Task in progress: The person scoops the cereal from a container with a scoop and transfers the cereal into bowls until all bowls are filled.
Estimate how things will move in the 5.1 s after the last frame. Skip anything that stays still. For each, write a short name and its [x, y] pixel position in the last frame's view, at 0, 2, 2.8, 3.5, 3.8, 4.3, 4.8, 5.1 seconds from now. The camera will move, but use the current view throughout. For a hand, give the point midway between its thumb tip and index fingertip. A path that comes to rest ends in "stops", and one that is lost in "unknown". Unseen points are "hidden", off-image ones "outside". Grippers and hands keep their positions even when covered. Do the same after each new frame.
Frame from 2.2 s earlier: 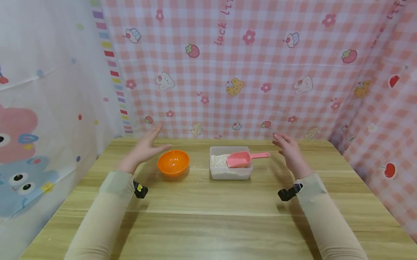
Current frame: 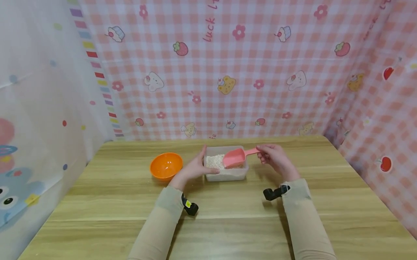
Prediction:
pink plastic scoop: [239, 156] [234, 159] [228, 160] [224, 160] stops
right hand: [253, 148] [246, 152] [240, 155] [235, 156] stops

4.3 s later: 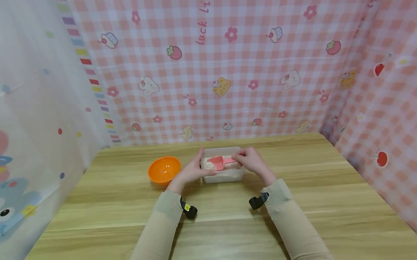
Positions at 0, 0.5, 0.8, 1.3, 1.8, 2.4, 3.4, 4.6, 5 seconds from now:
pink plastic scoop: [221, 162] [222, 162] [222, 161] [223, 161] [223, 161] [224, 160] [226, 157] [231, 154] [232, 152]
right hand: [232, 158] [233, 156] [233, 155] [233, 155] [228, 159] [232, 156] [234, 153] [239, 151] [240, 149]

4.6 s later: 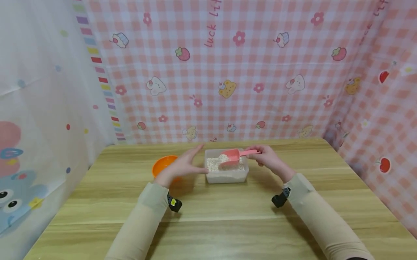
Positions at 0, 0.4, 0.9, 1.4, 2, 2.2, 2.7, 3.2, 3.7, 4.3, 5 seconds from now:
pink plastic scoop: [235, 155] [236, 154] [233, 151] [226, 150] [216, 149] [214, 149] [206, 150] [199, 152] [189, 154] [181, 158] [184, 156]
left hand: [206, 155] [198, 153] [187, 155] [179, 156] [171, 157] [172, 158] [168, 162] [167, 166] stops
right hand: [243, 152] [244, 150] [241, 147] [234, 147] [224, 145] [222, 146] [215, 146] [207, 147] [198, 150] [187, 153] [192, 152]

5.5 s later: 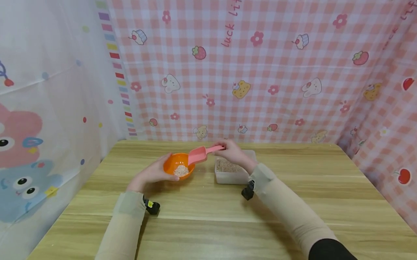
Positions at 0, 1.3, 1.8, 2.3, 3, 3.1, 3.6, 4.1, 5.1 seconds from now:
pink plastic scoop: [202, 153] [239, 149] [251, 150] [256, 151] [251, 154] [251, 154] [248, 156] [242, 158] [235, 159]
left hand: [176, 163] [220, 153] [222, 158] stops
right hand: [210, 150] [248, 146] [257, 145] [263, 146] [257, 149] [257, 150] [257, 152] [250, 154] [244, 156]

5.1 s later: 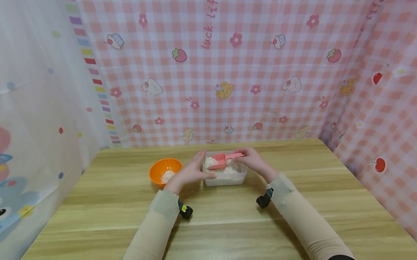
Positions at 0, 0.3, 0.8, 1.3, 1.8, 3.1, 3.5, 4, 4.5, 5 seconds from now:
pink plastic scoop: [222, 160] [224, 158] [226, 153] [229, 152] [231, 150] [234, 144] [227, 147] [220, 147] [214, 147] [208, 149]
right hand: [231, 156] [233, 155] [234, 151] [237, 151] [240, 149] [243, 142] [236, 144] [229, 144] [223, 145] [216, 146]

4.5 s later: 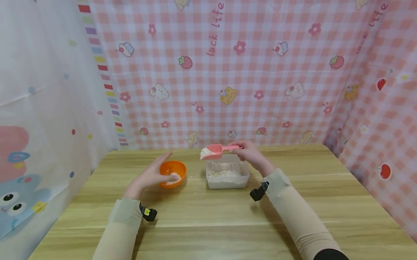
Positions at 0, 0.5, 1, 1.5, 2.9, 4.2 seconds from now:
pink plastic scoop: [218, 150] [211, 152] [199, 152] [189, 156] [181, 164] [188, 162]
left hand: [176, 163] [171, 168] stops
right hand: [226, 148] [219, 149] [208, 148] [199, 152] [189, 160] [196, 158]

